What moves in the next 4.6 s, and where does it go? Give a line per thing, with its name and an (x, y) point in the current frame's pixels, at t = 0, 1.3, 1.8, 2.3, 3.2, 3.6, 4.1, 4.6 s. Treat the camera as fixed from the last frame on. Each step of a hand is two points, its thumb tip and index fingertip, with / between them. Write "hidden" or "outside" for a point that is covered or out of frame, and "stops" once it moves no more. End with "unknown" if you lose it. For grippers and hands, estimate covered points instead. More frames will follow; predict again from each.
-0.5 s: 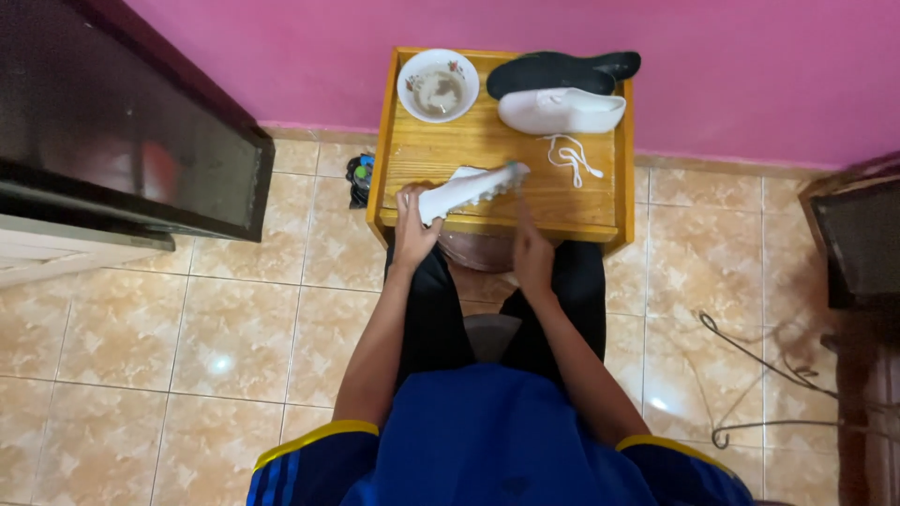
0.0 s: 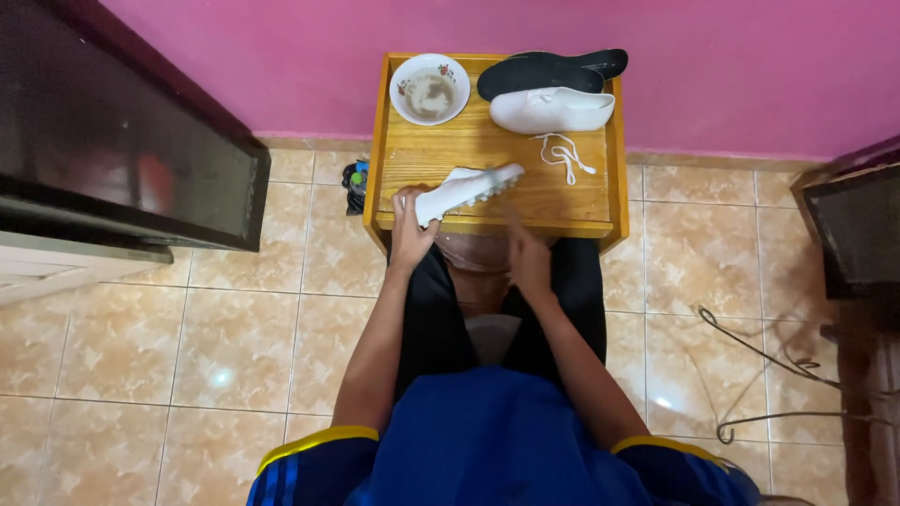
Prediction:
toothbrush: (506, 205) (533, 195) (513, 204) (483, 207) (492, 201) (522, 194) (489, 204) (516, 194)
right hand: (514, 235)/(511, 217) (532, 227)/(535, 204) (517, 231)/(518, 214) (501, 241)/(493, 216) (501, 240)/(499, 232) (529, 233)/(532, 209) (501, 243)/(499, 217) (514, 233)/(517, 217)

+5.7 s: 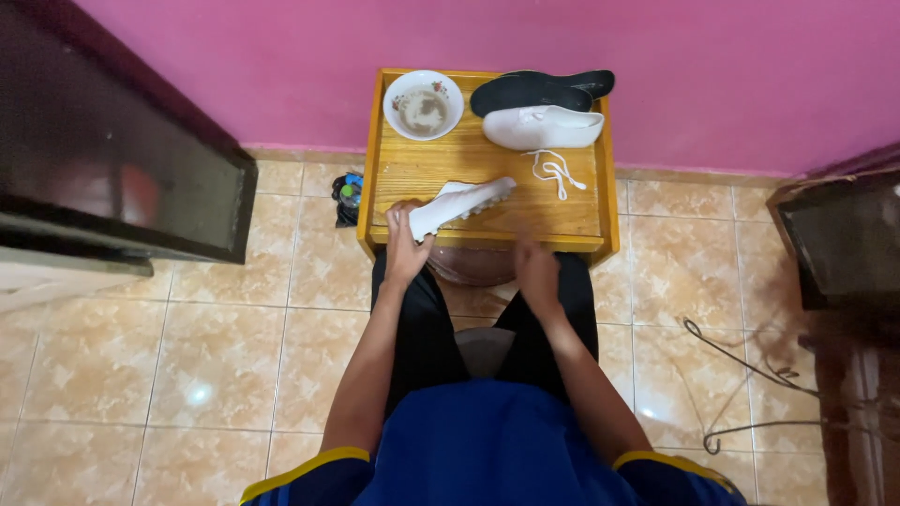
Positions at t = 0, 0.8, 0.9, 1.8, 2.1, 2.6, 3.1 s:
toothbrush: (512, 215) (510, 211) (508, 212) (509, 211) (503, 209) (499, 206) (495, 208)
right hand: (521, 246)/(519, 244) (514, 245)/(512, 221) (516, 247)/(513, 226) (514, 243)/(515, 222) (508, 244)/(511, 217) (507, 241)/(506, 221) (503, 246)/(499, 219)

